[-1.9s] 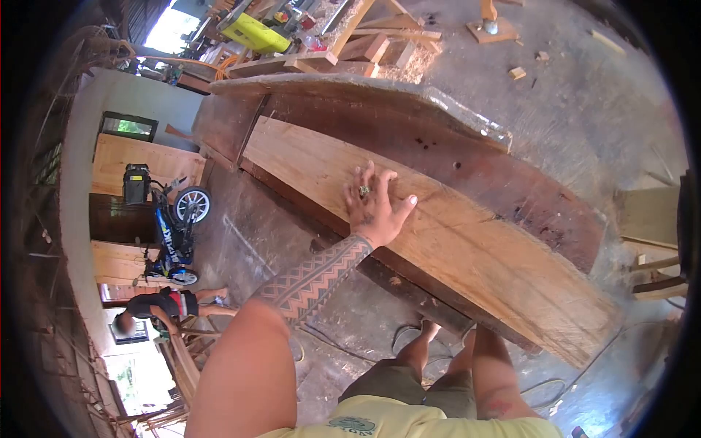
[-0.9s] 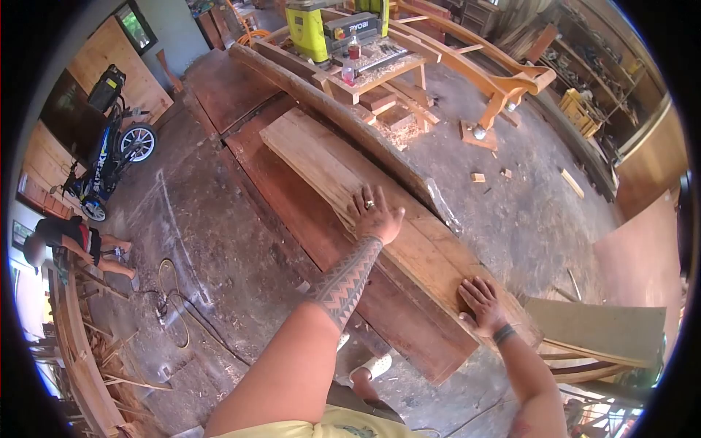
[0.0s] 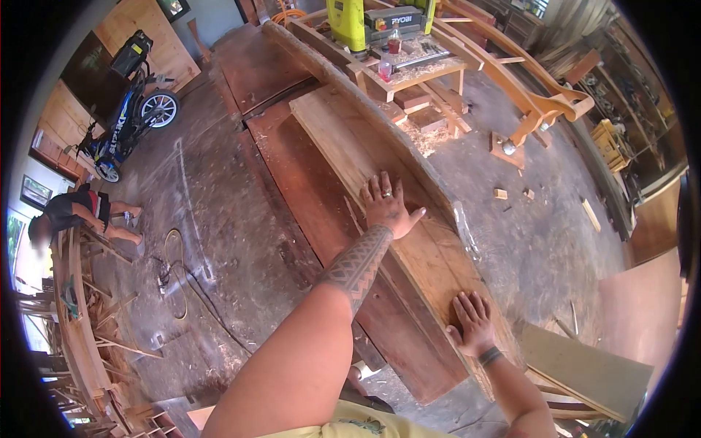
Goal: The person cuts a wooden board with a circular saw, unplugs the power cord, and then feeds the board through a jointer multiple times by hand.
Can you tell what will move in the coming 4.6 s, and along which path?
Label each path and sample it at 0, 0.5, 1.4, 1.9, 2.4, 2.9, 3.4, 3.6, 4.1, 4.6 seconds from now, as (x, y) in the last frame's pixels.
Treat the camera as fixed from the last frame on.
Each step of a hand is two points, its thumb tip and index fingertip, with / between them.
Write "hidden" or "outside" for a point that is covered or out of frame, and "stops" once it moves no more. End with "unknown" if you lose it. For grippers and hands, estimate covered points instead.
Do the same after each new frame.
long wooden board: (403, 219) (392, 211) (370, 181) (348, 158) (338, 140) (345, 138) (337, 126) (331, 123) (325, 117) (317, 104)
right hand: (449, 327)/(457, 300) (440, 311)/(448, 283) (409, 262)/(415, 232) (393, 239)/(400, 211) (388, 233)/(398, 206) (382, 223)/(392, 198) (374, 210)/(383, 187) (370, 205)/(379, 182) (359, 190)/(367, 168) (349, 176)/(356, 153)

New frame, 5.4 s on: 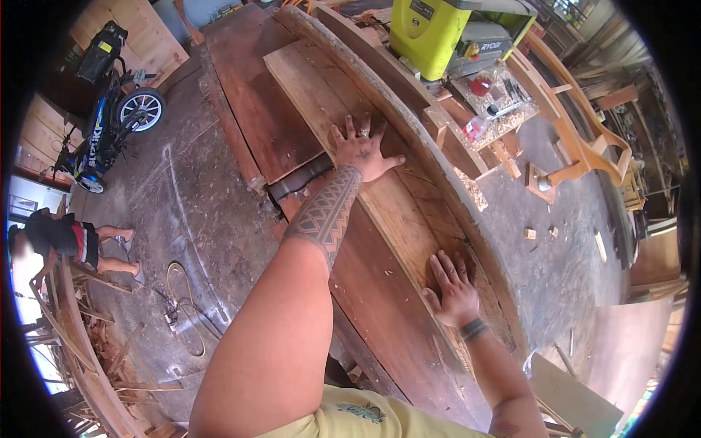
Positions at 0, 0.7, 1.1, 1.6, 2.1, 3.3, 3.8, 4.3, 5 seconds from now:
long wooden board: (375, 168) (331, 112) (325, 99) (297, 67) (272, 40) (214, 72) (196, 70) (202, 89) (177, 74)
left hand: (400, 160)/(381, 120) (353, 100)/(337, 71) (346, 96)/(331, 71) unknown
right hand: (427, 291)/(436, 257) (376, 208)/(385, 178) (336, 148)/(346, 122) (298, 94)/(306, 74) (268, 55)/(277, 43) unknown

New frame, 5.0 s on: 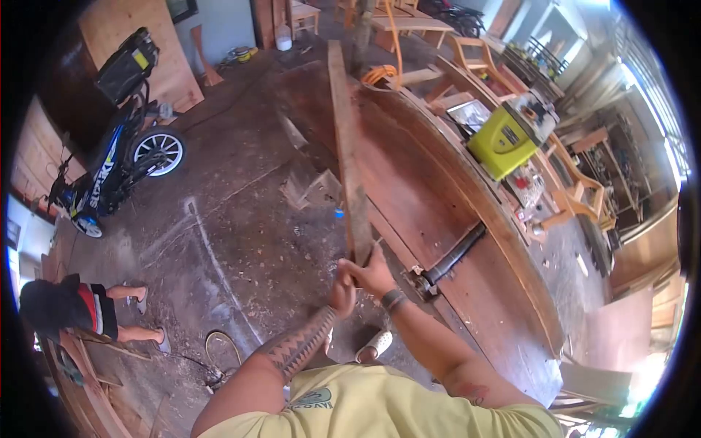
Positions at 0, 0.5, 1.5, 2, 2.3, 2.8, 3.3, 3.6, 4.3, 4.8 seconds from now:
long wooden board: (348, 153) (352, 166) (450, 369) (508, 376) (521, 382) (511, 401) (516, 385) (524, 375) (504, 358) (517, 365)
left hand: (349, 268)/(354, 257) (338, 336)/(341, 333) (417, 267)/(401, 261) (462, 319)/(464, 314) (479, 355)/(476, 348) (497, 400)/(486, 396) (514, 387)/(501, 390) (524, 368)/(515, 358) unknown
right hand: (345, 267)/(374, 241) (393, 308)/(413, 275) outside/(490, 433) (529, 419)/(535, 407) (550, 406)/(553, 398) (546, 420)/(556, 410) (541, 426)/(554, 417) (541, 425)/(550, 414) (537, 417)/(541, 402) (536, 414)/(540, 400)

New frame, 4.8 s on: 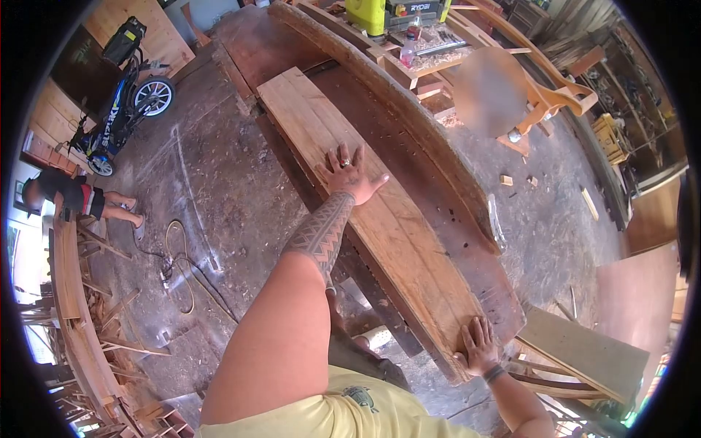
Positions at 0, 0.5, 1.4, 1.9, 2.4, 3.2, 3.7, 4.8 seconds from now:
long wooden board: (370, 212) (362, 204) (353, 188) (348, 180) (339, 160) (326, 139) (320, 137) hidden
right hand: (454, 355)/(464, 328) (447, 347)/(458, 319) (436, 331)/(446, 302) (427, 319)/(437, 290) (359, 220)/(361, 190) (346, 202)/(347, 173) (337, 186)/(339, 159) unknown

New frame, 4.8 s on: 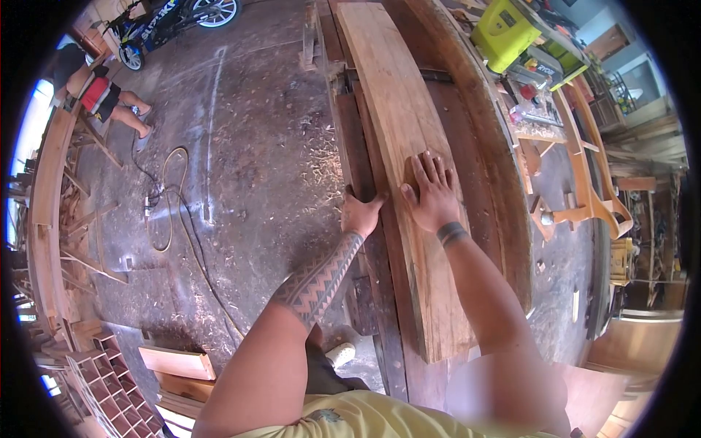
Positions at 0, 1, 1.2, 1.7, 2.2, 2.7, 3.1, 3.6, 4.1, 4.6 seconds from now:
long wooden board: hidden hidden hidden hidden (389, 55) (381, 41) (376, 32) (371, 23) (366, 17) (365, 16)
left hand: (381, 193)/(354, 187) (386, 196)/(352, 185) (385, 198)/(351, 187) (381, 198)/(349, 183) (372, 138)/(345, 139) (371, 139)/(347, 137) (372, 142)/(341, 140) (374, 142)/(344, 139) (376, 147)/(343, 141) (375, 165)/(340, 149)

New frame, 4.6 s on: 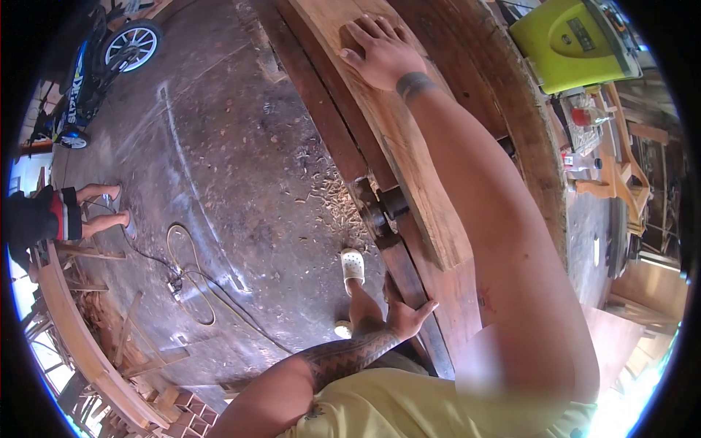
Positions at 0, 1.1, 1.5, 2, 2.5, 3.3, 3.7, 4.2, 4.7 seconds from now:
long wooden board: (367, 46) outside outside outside outside (226, 9) (174, 95) (150, 218) (184, 254)
left hand: (435, 305)/(388, 274) (282, 254)/(278, 247) (262, 221)/(257, 215) (268, 230)/(270, 230) (253, 170)/(270, 169) (205, 194)/(203, 183) (162, 327)/(143, 309) (156, 398)/(137, 385) (103, 342)/(86, 323)
right hand: (343, 50)/(353, 21) (328, 15)/outside (323, 8)/outside outside (258, 2)/outside (278, 280)/(283, 246) (235, 244)/(240, 244) (209, 123)/(184, 131) (255, 205)/(231, 193)

